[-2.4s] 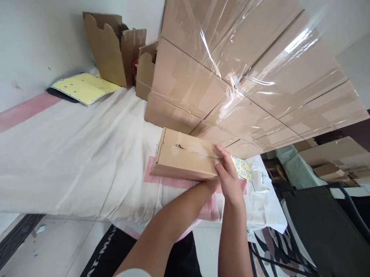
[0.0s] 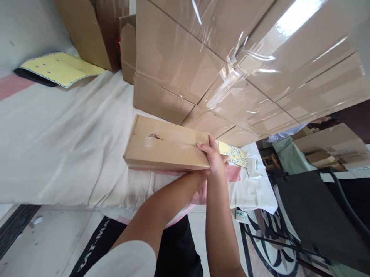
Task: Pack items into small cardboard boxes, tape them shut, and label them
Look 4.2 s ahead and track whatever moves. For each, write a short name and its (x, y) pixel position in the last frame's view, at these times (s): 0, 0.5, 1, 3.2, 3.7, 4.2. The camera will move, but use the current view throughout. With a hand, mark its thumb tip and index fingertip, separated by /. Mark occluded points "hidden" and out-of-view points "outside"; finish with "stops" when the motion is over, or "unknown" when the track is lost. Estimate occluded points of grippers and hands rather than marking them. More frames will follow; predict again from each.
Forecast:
long cardboard box with torn seam: (169, 145) (172, 183) (184, 254) hidden hidden (288, 149)
right hand: (199, 144)/(200, 134) (181, 167)/(190, 156) (179, 175)/(185, 157) unknown

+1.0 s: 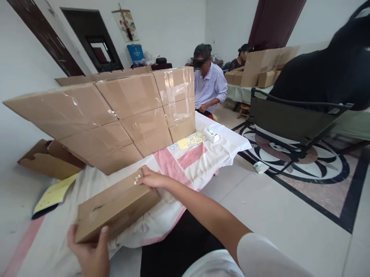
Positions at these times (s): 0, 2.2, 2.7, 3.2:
long cardboard box with torn seam: (116, 206) hidden hidden (174, 124)
left hand: (112, 220)/(69, 222) (219, 157)/(224, 152) (219, 155)/(221, 156) (182, 171)/(181, 172)

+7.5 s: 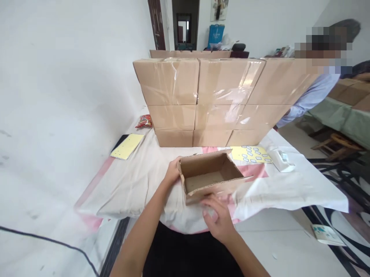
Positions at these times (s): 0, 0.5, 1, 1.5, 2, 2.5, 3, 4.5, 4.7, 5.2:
small cardboard box with tabbed flaps: (211, 177) (222, 203) (220, 189) (216, 187) (213, 176) (211, 171) (217, 172) (241, 156) stops
white bottle with green label: hidden (154, 174) (213, 172) (202, 184) (209, 174) (209, 174) (209, 174) (209, 174) (209, 174) hidden
strip of clear tape: hidden hidden hidden hidden hidden hidden hidden (299, 176) (295, 181) (287, 183)
left hand: (185, 159)/(184, 158) (179, 187)/(137, 189) (188, 200)/(195, 200) (191, 200)/(196, 202) (190, 190)/(190, 186) (195, 177)/(200, 170) (212, 182)/(204, 167) (288, 172)/(283, 150) (288, 173)/(284, 151) (293, 172)/(290, 152)
right hand: (206, 213)/(201, 208) (208, 237)/(210, 198) (213, 183)/(210, 175) (208, 190)/(202, 183) (265, 176)/(234, 172) (235, 172)/(228, 172) (241, 174)/(236, 167) (303, 181)/(310, 191) (294, 183)/(305, 191) (327, 202)/(324, 210)

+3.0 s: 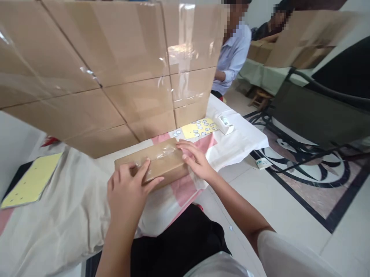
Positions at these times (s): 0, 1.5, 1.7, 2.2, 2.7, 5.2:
small cardboard box with tabbed flaps: (153, 165) (177, 136) stops
strip of clear tape: hidden (237, 131) (236, 136) (228, 143) (212, 156) hidden
left hand: (159, 175)/(147, 162) (230, 131)/(223, 113) (230, 132)/(224, 113) (232, 130)/(228, 114) (216, 156)/(215, 150) unknown
right hand: (183, 155)/(177, 148) (240, 135)/(245, 141) (236, 138)/(243, 142) (254, 145)/(254, 153) (217, 157)/(218, 163) unknown

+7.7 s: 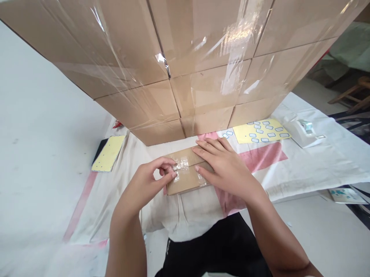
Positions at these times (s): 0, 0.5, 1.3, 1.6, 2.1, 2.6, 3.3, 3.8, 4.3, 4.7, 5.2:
strip of clear tape: (181, 164) (180, 163) (180, 164) (180, 163) (181, 162) (181, 162) (174, 161) (174, 162) (176, 168) stops
left hand: (175, 171)/(177, 166) (176, 171)/(176, 166) (177, 173)/(173, 162) (178, 171)/(174, 160) (178, 170)/(175, 159) (176, 172)/(174, 157) (176, 171)/(171, 152) (180, 166)/(178, 153) (177, 154)/(176, 155) (179, 155)/(177, 155) (176, 150)/(175, 155)

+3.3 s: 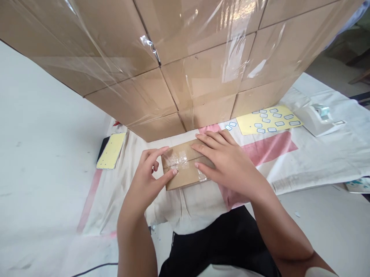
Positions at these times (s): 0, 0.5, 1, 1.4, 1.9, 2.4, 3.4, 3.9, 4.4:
strip of clear tape: (172, 157) (172, 159) (174, 164) stops
left hand: (174, 168)/(169, 148) (178, 162)/(176, 148) (175, 150)/(175, 150) (177, 151)/(175, 151) (173, 146)/(173, 151) (173, 144)/(174, 148) (175, 144)/(173, 138) (175, 141)/(174, 138) (171, 149)/(174, 143)
right hand: (198, 161)/(193, 149) (196, 163)/(192, 149) (196, 163)/(192, 148) (196, 163)/(192, 148) (195, 163)/(192, 147) (195, 163)/(190, 147) (191, 167)/(189, 148) (190, 169)/(189, 148) (193, 167)/(190, 149)

